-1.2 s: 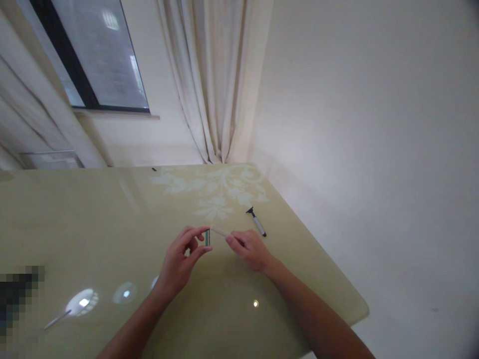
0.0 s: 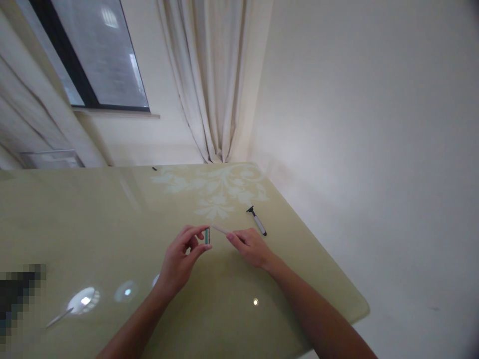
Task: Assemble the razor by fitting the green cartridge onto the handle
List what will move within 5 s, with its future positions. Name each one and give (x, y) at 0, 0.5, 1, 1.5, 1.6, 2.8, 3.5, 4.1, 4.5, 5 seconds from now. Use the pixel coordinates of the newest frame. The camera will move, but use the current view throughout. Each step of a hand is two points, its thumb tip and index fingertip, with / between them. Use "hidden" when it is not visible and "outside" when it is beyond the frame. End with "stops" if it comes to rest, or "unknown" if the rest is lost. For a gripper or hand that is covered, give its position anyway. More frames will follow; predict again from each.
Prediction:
pale toothbrush with dark bristles: (228, 235) (225, 241) (231, 234) (228, 237) (229, 237) (229, 236) (228, 236) (228, 236) (223, 245) (228, 234)

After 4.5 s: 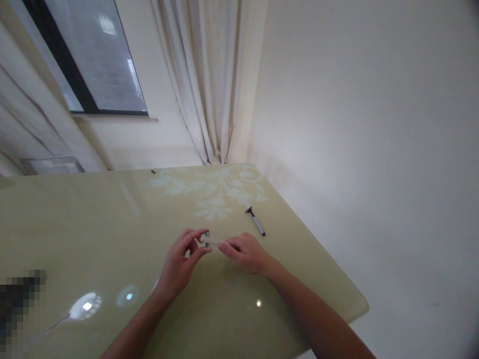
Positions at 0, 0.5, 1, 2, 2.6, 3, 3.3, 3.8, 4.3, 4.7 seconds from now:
pale toothbrush with dark bristles: (222, 245) (227, 234) (222, 246) (225, 241) (222, 246) (227, 239) (225, 240) (224, 241) (226, 240) (227, 238)

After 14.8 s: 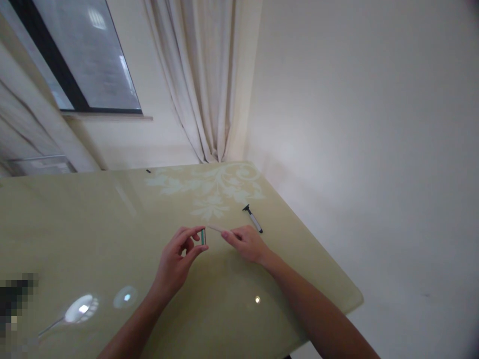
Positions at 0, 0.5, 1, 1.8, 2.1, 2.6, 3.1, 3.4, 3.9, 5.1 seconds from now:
green razor cartridge: (203, 237) (205, 239) (204, 239) (204, 236) (201, 235) (204, 238) (207, 239) (238, 225) (234, 218) (171, 232)
pale toothbrush with dark bristles: (224, 232) (220, 241) (223, 234) (219, 243) (220, 242) (223, 238) (258, 201) (266, 206) (267, 213) (272, 217)
silver and black razor handle: (253, 218) (253, 218) (253, 218) (253, 218) (253, 218) (253, 218) (253, 218) (253, 218) (253, 218) (193, 222)
left hand: (205, 243)/(205, 229) (206, 243)/(206, 228) (206, 244)/(206, 229) (206, 243)/(205, 228) (203, 241)/(203, 228) (204, 243)/(204, 229) (212, 242)/(206, 231) (239, 232)/(236, 222) (238, 221)/(234, 214) (171, 233)/(171, 228)
right hand: (221, 236)/(239, 249) (220, 237)/(237, 250) (220, 236)/(237, 249) (218, 242)/(236, 254) (219, 241)/(237, 252) (219, 240)/(237, 253) (257, 200)/(253, 208) (266, 203)/(261, 210) (268, 210)/(265, 211) (196, 224)/(193, 220)

